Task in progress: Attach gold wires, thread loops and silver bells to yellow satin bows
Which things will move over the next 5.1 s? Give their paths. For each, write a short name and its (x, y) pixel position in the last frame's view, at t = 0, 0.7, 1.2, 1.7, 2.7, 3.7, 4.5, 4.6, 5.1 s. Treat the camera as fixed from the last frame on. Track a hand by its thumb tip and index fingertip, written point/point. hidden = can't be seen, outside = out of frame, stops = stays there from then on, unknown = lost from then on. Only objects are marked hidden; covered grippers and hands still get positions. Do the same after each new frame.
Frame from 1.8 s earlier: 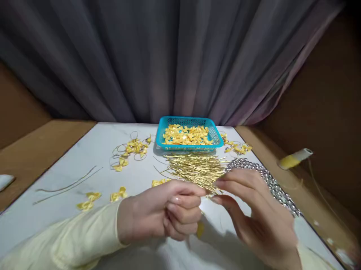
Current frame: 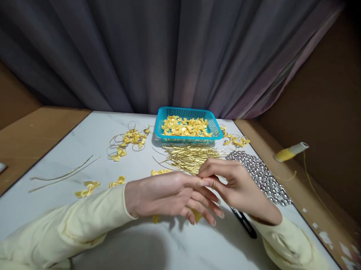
yellow satin bow: (196, 215) (196, 215) (196, 215) (197, 202) (199, 193) (190, 156) (176, 136) (175, 135) (213, 158)
sewing needle with yellow thread: (202, 182) (199, 203) (200, 196) (199, 198) (207, 196) (229, 177) (241, 172) (240, 171) (213, 145)
left hand: (213, 183)/(219, 205) (196, 198)/(195, 200) (199, 202)/(195, 197) (197, 200)/(191, 200) (201, 191)/(196, 200) (186, 155)/(184, 165) (175, 134)/(174, 142) (174, 134)/(174, 142) (211, 157)/(203, 170)
right hand: (202, 179)/(199, 187) (201, 203)/(200, 198) (202, 197)/(201, 193) (201, 208)/(200, 203) (217, 198)/(206, 182) (233, 181)/(232, 194) (243, 170)/(251, 183) (241, 170)/(250, 182) (224, 146)/(212, 146)

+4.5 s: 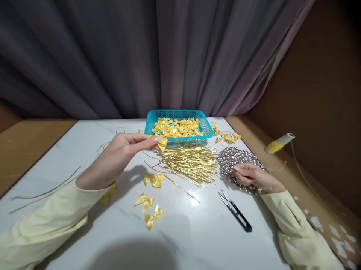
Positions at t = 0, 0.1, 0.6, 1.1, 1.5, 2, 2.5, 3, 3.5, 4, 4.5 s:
yellow satin bow: (159, 142) (158, 141) (193, 163) (200, 167) (197, 166) (196, 168) (197, 167) (199, 149) (193, 159) stops
sewing needle with yellow thread: (233, 170) (232, 169) (199, 148) (205, 150) (203, 156) (201, 160) (207, 161) (201, 156) (208, 146) (196, 155) (201, 153)
left hand: (160, 139)/(161, 148) (159, 139)/(161, 148) (197, 160)/(191, 173) (203, 161)/(202, 183) (198, 161)/(200, 180) (196, 163)/(194, 182) (197, 158)/(189, 178) (192, 155)/(192, 166) (193, 154)/(187, 169) (196, 159)/(190, 170) (197, 163)/(194, 176)
right hand: (234, 167)/(243, 179) (233, 168)/(243, 178) (208, 147)/(198, 148) (206, 148)/(206, 151) (204, 151)/(207, 163) (201, 163)/(209, 170) (208, 160)/(215, 175) (203, 164)/(204, 173) (212, 153)/(211, 156) (197, 155)/(202, 171) (204, 151)/(210, 167)

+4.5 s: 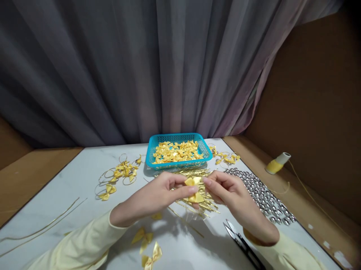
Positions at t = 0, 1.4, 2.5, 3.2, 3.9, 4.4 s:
yellow satin bow: (195, 189) (182, 198) (192, 200) (199, 185) (200, 188) (216, 194)
sewing needle with yellow thread: (203, 180) (262, 143) (201, 191) (207, 183) (255, 185) (242, 192)
left hand: (200, 191)/(198, 205) (187, 196)/(188, 214) (192, 208)/(196, 197) (195, 189)/(196, 201) (201, 188)/(201, 202) (217, 193)/(217, 207)
right hand: (205, 179)/(213, 194) (263, 142)/(269, 154) (205, 198)/(194, 193) (208, 184)/(214, 195) (257, 185)/(257, 196) (245, 194)/(242, 199)

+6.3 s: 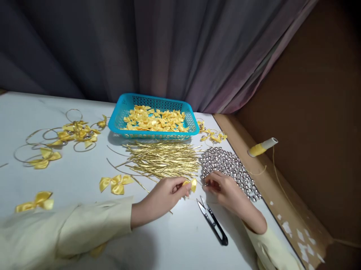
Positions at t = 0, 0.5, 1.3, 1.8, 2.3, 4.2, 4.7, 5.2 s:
yellow satin bow: (191, 184) (191, 185) (185, 180) (183, 178) (178, 171) (193, 205) (196, 209) (195, 213)
sewing needle with yellow thread: (205, 182) (210, 179) (250, 179) (259, 164) outside hidden hidden hidden
small silver bell: (205, 184) (207, 190) (250, 180) (255, 165) (256, 152) (189, 209) (192, 213) (193, 212)
left hand: (191, 184)/(188, 197) (192, 186)/(190, 200) (186, 175)/(189, 191) (183, 173)/(185, 189) (175, 167)/(169, 182) (198, 196)/(196, 218) (199, 201)/(197, 222) (205, 225)/(201, 230)
right hand: (208, 187)/(206, 187) (211, 183)/(214, 182) (256, 183)/(261, 181) (267, 168)/(271, 165) outside unknown

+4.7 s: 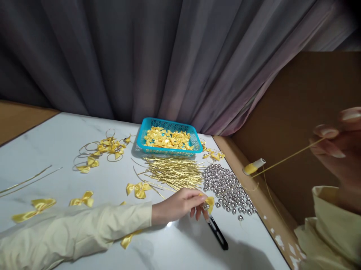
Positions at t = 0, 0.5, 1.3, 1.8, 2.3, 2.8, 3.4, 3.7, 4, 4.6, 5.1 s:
yellow satin bow: (208, 202) (209, 203) (213, 192) (206, 183) (207, 186) (210, 191) (209, 193) (208, 193) (207, 189) (202, 171) (199, 164)
sewing needle with yellow thread: hidden hidden (316, 136) (281, 141) (282, 140) (238, 172) (216, 181) (215, 180) (217, 178) (285, 112) (322, 0)
small silver bell: (205, 205) (207, 203) (210, 197) (206, 187) (205, 190) (207, 195) hidden hidden hidden (204, 189) (200, 172)
left hand: (210, 196)/(209, 213) (216, 208)/(212, 216) (213, 188)/(209, 208) (207, 180)/(204, 194) (208, 181)/(205, 197) (211, 187)/(207, 199) (211, 188)/(212, 204) (209, 187)/(210, 204) (207, 184)/(208, 199) (203, 166)/(202, 174) (199, 159)/(200, 166)

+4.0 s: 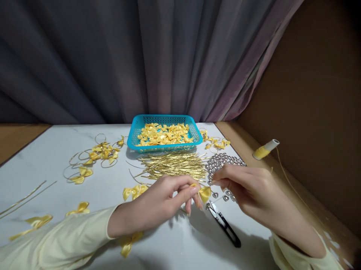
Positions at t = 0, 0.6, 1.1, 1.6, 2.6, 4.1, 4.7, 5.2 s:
yellow satin bow: (201, 193) (194, 171) (187, 166) (186, 167) (190, 202) (198, 212) (198, 212) (176, 197)
sewing needle with yellow thread: (212, 178) hidden hidden hidden (327, 30) (209, 201) (207, 200) (193, 184)
small silver bell: hidden (198, 193) (189, 176) (183, 173) hidden hidden hidden hidden
left hand: (199, 188)/(203, 205) (193, 166)/(195, 174) (184, 160)/(189, 168) (183, 162)/(190, 174) (196, 217)/(194, 221) (202, 221)/(197, 231) (202, 220)/(197, 231) (182, 202)/(179, 210)

